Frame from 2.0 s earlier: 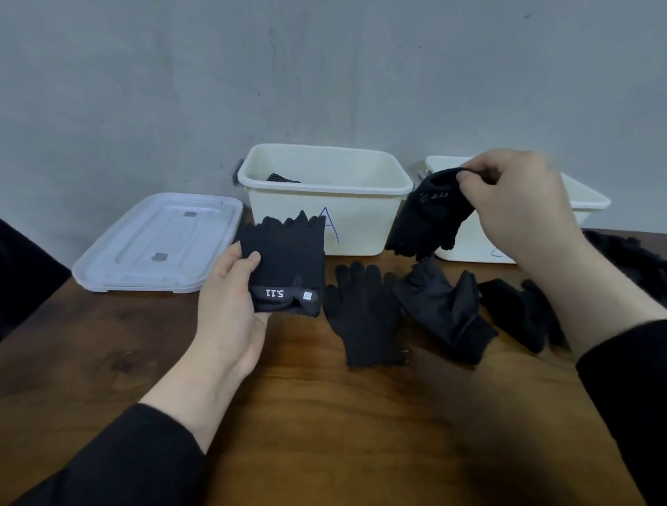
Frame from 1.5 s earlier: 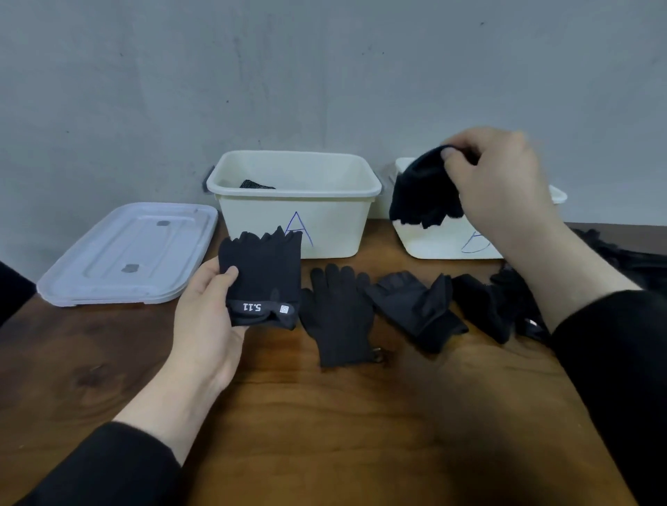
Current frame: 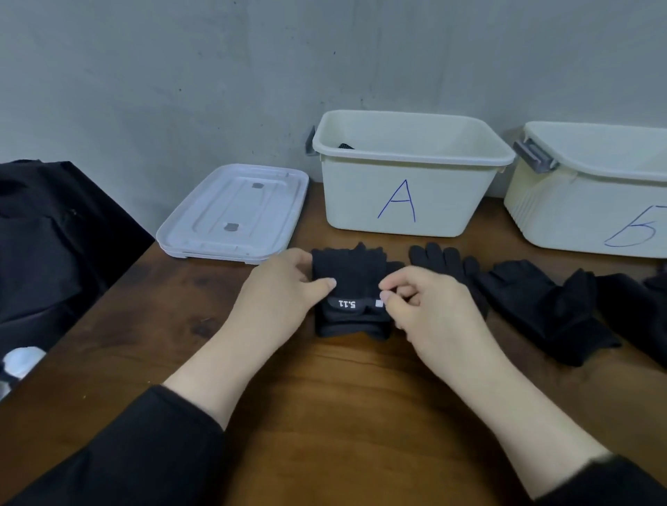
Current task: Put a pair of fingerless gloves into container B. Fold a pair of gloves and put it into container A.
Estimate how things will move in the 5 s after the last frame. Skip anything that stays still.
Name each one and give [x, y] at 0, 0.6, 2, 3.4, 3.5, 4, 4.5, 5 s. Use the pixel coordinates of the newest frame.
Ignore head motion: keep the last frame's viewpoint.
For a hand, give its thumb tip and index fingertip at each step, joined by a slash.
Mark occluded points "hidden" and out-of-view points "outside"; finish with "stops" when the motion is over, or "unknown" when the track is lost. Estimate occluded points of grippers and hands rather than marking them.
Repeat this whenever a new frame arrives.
black fingerless glove with 5.11 label: [350, 280] [352, 278] [589, 231] [580, 184] [578, 185] [657, 149] hidden hidden
black fingerless glove with 5.11 label: [352, 324] [357, 317] [663, 246] [578, 192] [576, 192] [646, 153] hidden hidden
black knit glove with dotted palm: [634, 311] [634, 311] [634, 311] [634, 311] [634, 311] [634, 311] [634, 311] [645, 293]
black fingerless glove: [547, 309] [547, 309] [547, 309] [547, 309] [547, 309] [547, 309] [547, 309] [552, 284]
left hand: [333, 274]/[320, 266] [349, 333]/[355, 303] [556, 217]/[537, 209] [564, 173]/[566, 170] [562, 174]/[564, 169] [596, 195]/[591, 194] [588, 333]/[585, 310] [582, 334]/[562, 290]
right hand: [386, 290]/[377, 289] [360, 327]/[361, 307] [653, 188]/[624, 179] [599, 183]/[628, 186] [600, 175]/[632, 180] outside/[658, 184] outside outside

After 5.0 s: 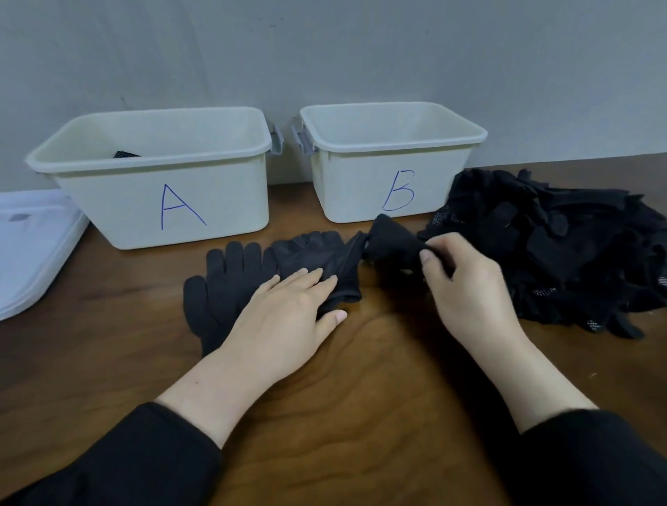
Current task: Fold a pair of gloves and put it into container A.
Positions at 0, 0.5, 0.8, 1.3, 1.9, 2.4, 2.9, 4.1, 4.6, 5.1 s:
black knit glove with dotted palm: [224, 292] [224, 292] [224, 292] [224, 292] [224, 292] [224, 292] [224, 292] [173, 228] [68, 203] [126, 336]
black knit glove with dotted palm: [396, 248] [420, 225] [413, 267] [389, 249] [393, 251] [236, 227] [144, 338] stops
black fingerless glove: [318, 261] [356, 268] stops
left hand: [345, 301]/[337, 262] [363, 249]/[356, 221] [410, 263]/[406, 236] [354, 225]/[373, 250] [364, 230]/[378, 224] [199, 230]/[203, 239] [52, 304]/[86, 292] [130, 315]/[124, 298] [43, 288]/[67, 279] [115, 312]/[124, 293]
right hand: [426, 252]/[422, 253] [467, 221]/[458, 218] [431, 234]/[418, 236] [430, 239]/[427, 240] [396, 175]/[388, 167] [230, 150]/[231, 161] [151, 378]/[167, 349] [181, 158]/[165, 153] [89, 161]/[69, 169] [158, 404]/[162, 383]

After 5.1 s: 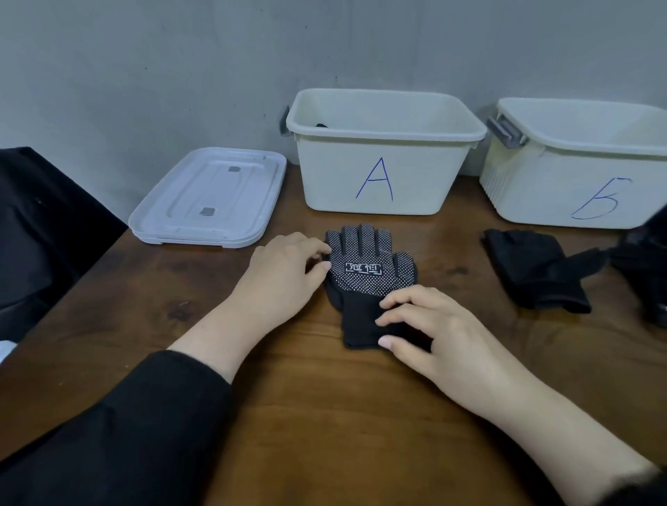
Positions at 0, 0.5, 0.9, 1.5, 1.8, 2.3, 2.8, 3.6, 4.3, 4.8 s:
black knit glove with dotted palm: [369, 282] [368, 282] [368, 283] [370, 287] [370, 290] [373, 285] [368, 277] [365, 270] [367, 263] [380, 267]
black knit glove with dotted palm: [335, 293] [335, 293] [335, 293] [350, 304] [358, 310] [373, 320] [370, 292] [367, 283] [366, 267] [380, 269]
left hand: [329, 260]/[331, 247] [331, 289]/[346, 267] [343, 299]/[356, 289] [349, 313]/[353, 313] [337, 303]/[348, 310] [380, 350]/[377, 315] [358, 299]/[364, 271] [362, 302]/[364, 272] [337, 248]/[336, 224] [351, 269]/[359, 263]
right hand: [382, 346]/[373, 329] [375, 338]/[373, 334] [368, 334]/[372, 334] [376, 338]/[378, 341] [403, 360]/[384, 330] [401, 320]/[392, 315] [389, 298]/[392, 272] [387, 289]/[380, 281] [379, 241]/[378, 245] [358, 254]/[354, 240]

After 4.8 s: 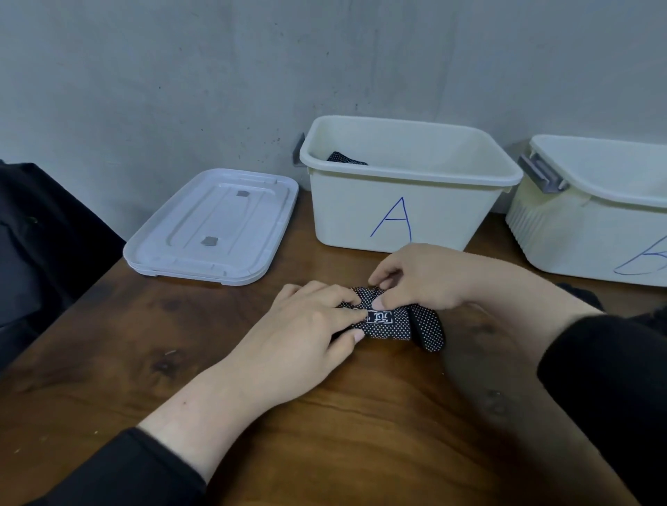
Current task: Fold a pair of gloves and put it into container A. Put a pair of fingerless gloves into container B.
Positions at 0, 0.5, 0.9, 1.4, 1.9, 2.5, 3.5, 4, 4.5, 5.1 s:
black knit glove with dotted palm: [394, 318] [387, 305] [391, 306] [416, 288] [481, 89] [392, 177] [393, 162] stops
black knit glove with dotted palm: [394, 321] [385, 307] [389, 308] [416, 291] [481, 92] [392, 178] [394, 163] stops
black fingerless glove: [582, 296] [582, 296] [582, 296] [582, 296] [582, 296] [582, 296] [569, 325] [564, 328] [636, 346] outside
left hand: [363, 328]/[372, 316] [305, 266]/[312, 266] [364, 273]/[378, 269] [375, 226]/[392, 235] [315, 124]/[327, 120] [350, 139]/[349, 126] [551, 318]/[544, 291] [526, 330]/[531, 311] [577, 344]/[574, 321] outside
right hand: [371, 304]/[367, 285] [387, 290]/[382, 286] [391, 292]/[386, 268] [429, 261]/[407, 259] [499, 63]/[481, 78] [389, 166]/[411, 174] [596, 346]/[575, 322] [608, 365]/[580, 351] outside/[656, 343] outside

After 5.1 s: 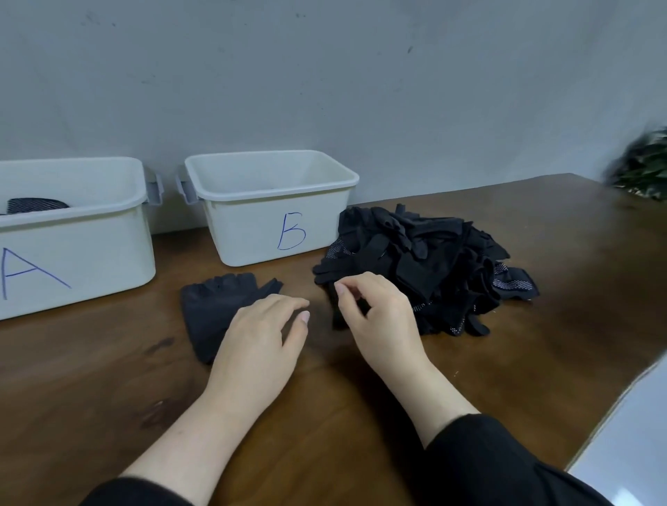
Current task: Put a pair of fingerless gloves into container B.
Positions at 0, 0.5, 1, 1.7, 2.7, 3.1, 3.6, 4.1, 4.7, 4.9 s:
black fingerless glove: [221, 311] [221, 311] [221, 311] [221, 311] [221, 311] [221, 311] [195, 345] [89, 382] [98, 361] [35, 402]
black fingerless glove with 5.11 label: hidden [397, 223] [400, 209] [328, 280] [164, 248] [232, 304] [197, 310] [93, 338] [72, 330] [30, 357]
left hand: [303, 312]/[308, 300] [323, 296]/[330, 287] [318, 293]/[326, 286] [277, 263]/[289, 257] [138, 274]/[141, 260] [231, 341]/[226, 294] [196, 352]/[194, 337] [65, 392]/[74, 355] [63, 347]/[71, 362] [205, 335]/[214, 331]
right hand: [344, 288]/[339, 290] [395, 227]/[402, 209] [411, 173]/[413, 194] [319, 214]/[302, 230] [254, 312]/[245, 313] [275, 299]/[264, 304] [223, 322]/[216, 311] [102, 358]/[96, 338] [153, 348]/[145, 330] [236, 316]/[226, 306]

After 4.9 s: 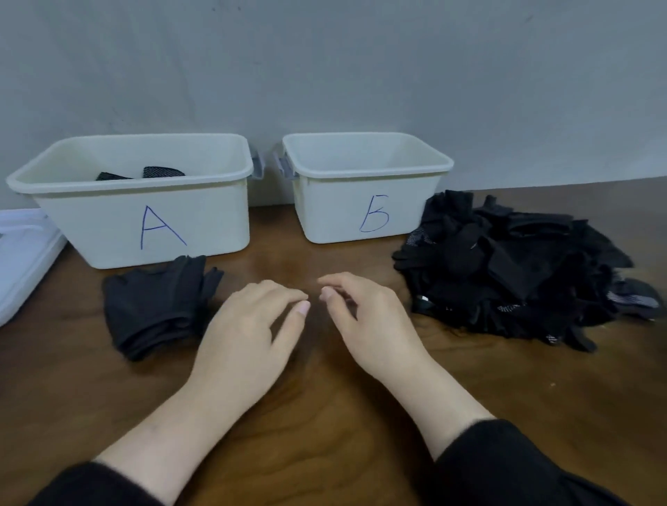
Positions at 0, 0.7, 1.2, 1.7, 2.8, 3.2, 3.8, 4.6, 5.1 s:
black knit glove with dotted palm: hidden [479, 262] [449, 213] [370, 265] [268, 296] [256, 200] [240, 285] stops
black knit glove with dotted palm: hidden hidden [411, 264] [411, 264] [411, 264] [411, 264] [411, 264] [419, 259] [424, 258]
left hand: [302, 301]/[306, 299] [380, 296]/[381, 285] [373, 278]/[379, 263] [329, 264]/[349, 279] [229, 282]/[236, 300] [205, 275]/[192, 312] [240, 301]/[223, 335] [322, 302]/[325, 311] [308, 296]/[316, 305]
right hand: [327, 288]/[317, 278] [456, 249]/[473, 237] [484, 182]/[472, 191] [382, 212]/[372, 229] [300, 281]/[298, 295] [282, 139]/[284, 161] [287, 343]/[275, 341] [374, 279]/[393, 271] [392, 273]/[395, 280]

